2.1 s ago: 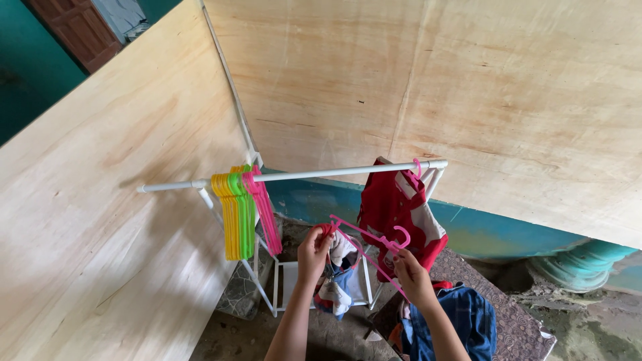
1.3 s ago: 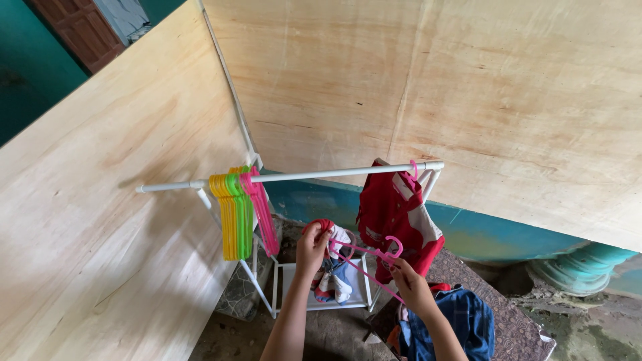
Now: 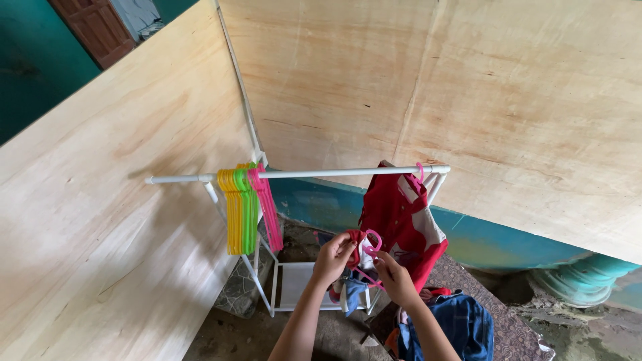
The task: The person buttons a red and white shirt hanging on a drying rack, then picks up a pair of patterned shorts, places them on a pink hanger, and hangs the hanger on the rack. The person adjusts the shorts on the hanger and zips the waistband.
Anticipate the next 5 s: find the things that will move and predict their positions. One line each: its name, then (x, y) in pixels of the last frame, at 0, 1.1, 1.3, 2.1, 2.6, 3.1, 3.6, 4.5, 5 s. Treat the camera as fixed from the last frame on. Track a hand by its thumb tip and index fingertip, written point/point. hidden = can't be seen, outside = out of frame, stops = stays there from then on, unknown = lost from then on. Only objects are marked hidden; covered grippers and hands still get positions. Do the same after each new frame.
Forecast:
pink plastic hanger: (363, 260) (360, 256) (357, 250) (355, 235) (360, 236) (355, 235) (357, 236) (354, 238) (358, 243)
patterned red, white and blue child's garment: (350, 278) (339, 281) (336, 280) (338, 268) (344, 274) (346, 272) (347, 273) (360, 271) (364, 272)
left hand: (356, 246)/(360, 238) (347, 244)/(342, 243) (342, 240)/(335, 241) (339, 231)/(333, 232) (345, 231)/(340, 232) (339, 232)/(335, 230) (341, 234)/(339, 230) (337, 243)/(335, 232) (341, 252)/(341, 239)
right hand: (376, 265)/(371, 253) (379, 258)/(381, 243) (390, 253)/(398, 239) (374, 266)/(386, 254) (366, 266)/(373, 250) (375, 268)/(372, 254) (375, 269)/(369, 256) (403, 255)/(406, 238) (408, 256)/(410, 240)

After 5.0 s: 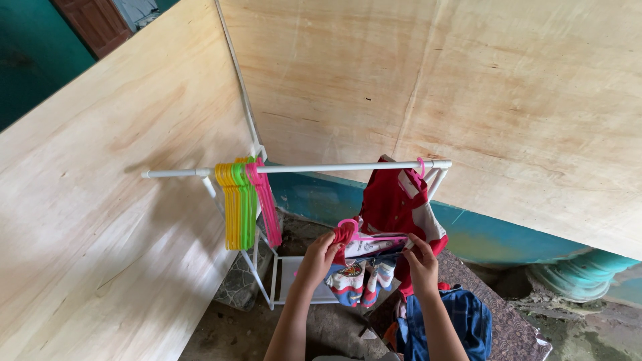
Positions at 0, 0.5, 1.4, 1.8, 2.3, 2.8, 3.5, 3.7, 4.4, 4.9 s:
pink plastic hanger: (357, 239) (361, 243) (357, 237) (356, 241) (348, 243) (344, 245) (346, 250) stops
patterned red, white and blue child's garment: (363, 268) (364, 270) (354, 272) (353, 266) (345, 273) (341, 268) (345, 278) (346, 278) (356, 276) (355, 276)
left hand: (339, 248)/(340, 235) (348, 249)/(348, 240) (343, 242)/(341, 234) (342, 246)/(341, 238) (330, 246)/(330, 237) (327, 249)/(327, 240) (329, 252)/(331, 248) (329, 253)/(331, 251) (335, 261)/(335, 255) (334, 258)/(334, 248)
right hand: (407, 252)/(410, 236) (405, 253)/(409, 233) (394, 254)/(392, 233) (406, 238)/(412, 219) (393, 233)/(385, 236) (378, 242)/(378, 235) (381, 242)/(377, 251) (379, 246)/(374, 252) (384, 240)/(386, 235) (389, 239)/(394, 233)

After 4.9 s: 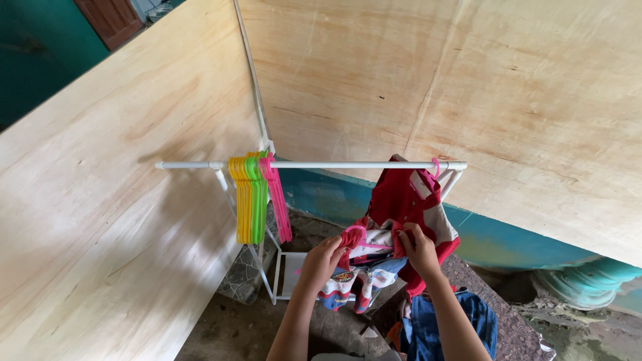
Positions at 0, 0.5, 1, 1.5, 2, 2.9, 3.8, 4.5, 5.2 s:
pink plastic hanger: (361, 244) (358, 239) (368, 242) (360, 235) (352, 233) (353, 231) (368, 234) (374, 227) (377, 226)
left hand: (346, 249)/(346, 239) (344, 243)/(341, 232) (361, 250)/(358, 244) (352, 244)/(350, 234) (340, 238)/(339, 227) (342, 236)/(342, 224) (333, 251)/(331, 242) (326, 241)/(331, 237) (332, 238)/(330, 236)
right hand: (401, 233)/(405, 226) (401, 229)/(408, 225) (397, 230)/(405, 229) (401, 232)/(409, 222) (407, 228)/(406, 221) (409, 231)/(415, 223) (389, 243)/(394, 238) (400, 239)/(402, 233) (400, 231)/(403, 226)

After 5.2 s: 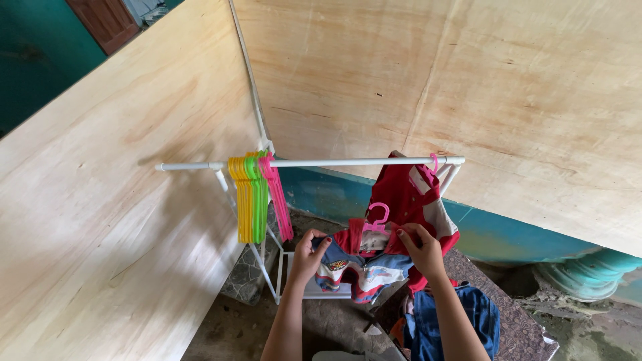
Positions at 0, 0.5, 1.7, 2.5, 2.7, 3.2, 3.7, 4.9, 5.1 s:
pink plastic hanger: (376, 227) (369, 225) (427, 183) (437, 179) (436, 179) (422, 178) stops
patterned red, white and blue child's garment: (365, 266) (361, 266) (404, 225) (414, 228) (414, 228) (411, 230) (406, 226) (397, 227) (395, 226)
left hand: (331, 240)/(329, 238) (327, 238)/(323, 236) (381, 207)/(371, 186) (401, 197)/(392, 179) (402, 200)/(393, 183) (394, 212)/(392, 199) (390, 219)/(394, 215) (377, 235)/(378, 232) (376, 235)/(377, 236)
right hand: (399, 232)/(402, 227) (395, 250)/(402, 247) (433, 218)/(440, 221) (436, 214)/(444, 216) (434, 216)/(443, 218) (431, 228)/(445, 223) (430, 242)/(446, 234) (408, 259)/(415, 252) (401, 251)/(404, 242)

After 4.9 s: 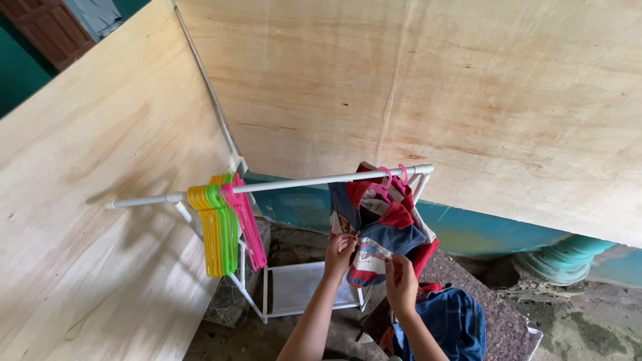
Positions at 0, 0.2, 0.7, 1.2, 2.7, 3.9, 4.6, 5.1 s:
left hand: (355, 241)/(356, 239) (354, 241)/(355, 242) (352, 246)/(352, 243) (345, 238)/(350, 238) (359, 238)/(353, 230) (359, 241)/(354, 238) (359, 236)/(354, 227) (358, 234)/(352, 226)
right hand: (387, 263)/(393, 256) (379, 256)/(382, 247) (363, 252)/(360, 237) (361, 242)/(357, 230) (368, 235)/(365, 231) (368, 223)/(369, 221) (368, 227)/(366, 226) (367, 229)/(364, 228)

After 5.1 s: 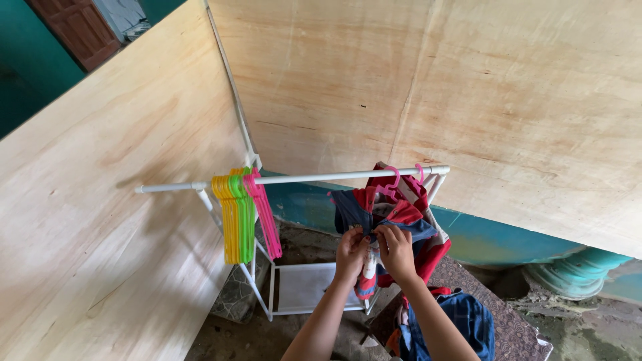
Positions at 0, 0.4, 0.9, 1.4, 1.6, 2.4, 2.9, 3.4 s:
right hand: (378, 232)/(376, 231) (382, 228)/(383, 228) (385, 218)/(387, 217) (385, 216)/(387, 216) (386, 216)/(387, 215) (400, 221)/(405, 215) (403, 227)/(408, 220) (395, 225)/(404, 223)

